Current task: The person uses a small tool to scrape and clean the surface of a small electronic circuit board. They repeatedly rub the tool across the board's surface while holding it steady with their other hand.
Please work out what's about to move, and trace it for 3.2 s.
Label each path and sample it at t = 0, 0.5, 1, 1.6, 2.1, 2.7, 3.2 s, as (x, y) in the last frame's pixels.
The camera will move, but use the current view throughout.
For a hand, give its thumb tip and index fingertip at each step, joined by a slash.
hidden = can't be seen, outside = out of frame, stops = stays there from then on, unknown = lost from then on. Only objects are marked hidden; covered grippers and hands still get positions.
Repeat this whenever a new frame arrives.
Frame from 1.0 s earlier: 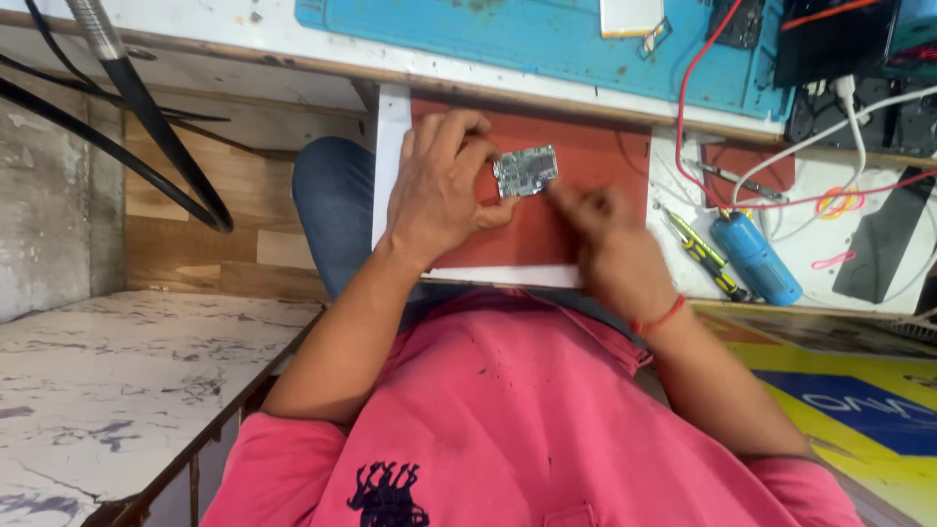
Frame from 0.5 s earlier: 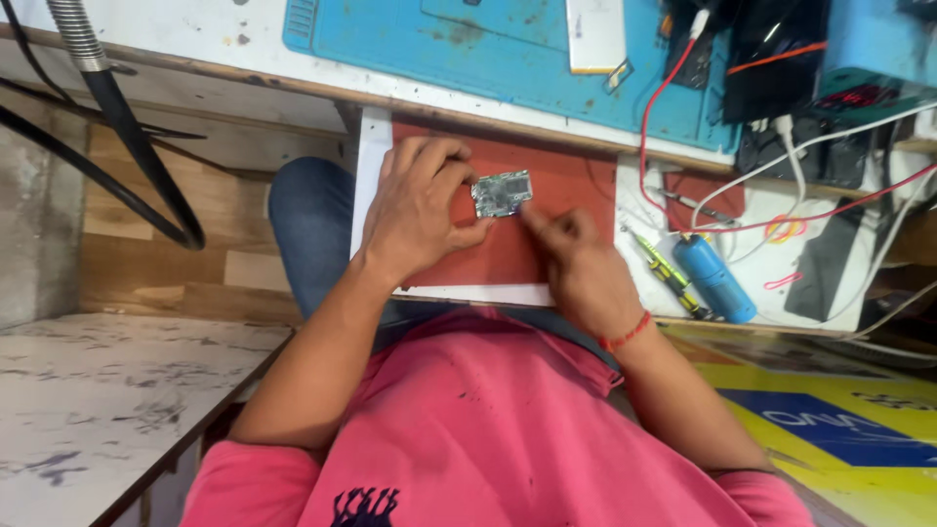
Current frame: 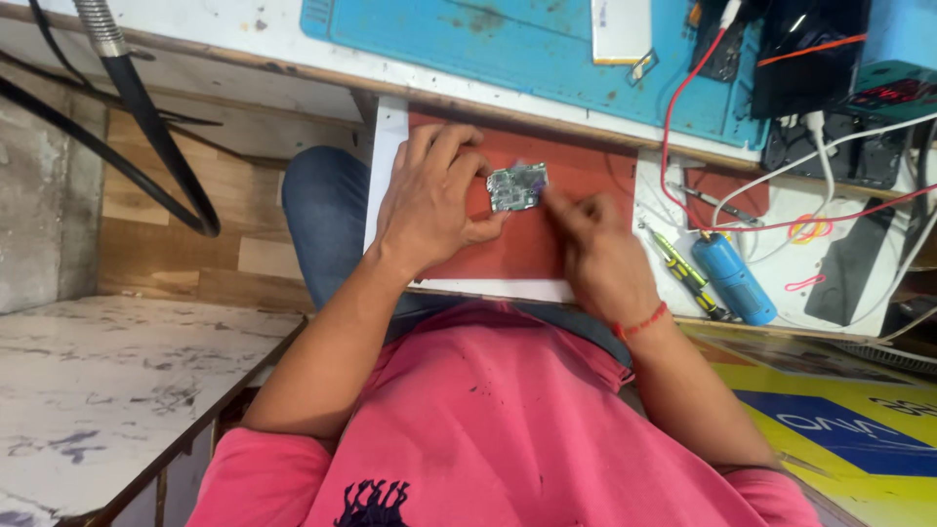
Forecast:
small cleaning brush: (548, 193) (544, 183) (550, 173) (514, 210) (528, 213) (552, 173) (554, 172)
right hand: (571, 239)/(544, 192) (568, 243)/(537, 193) (570, 240)/(538, 191) (559, 237)/(524, 191) (570, 241)/(537, 196) (573, 238)/(545, 194) (576, 236)/(542, 188)

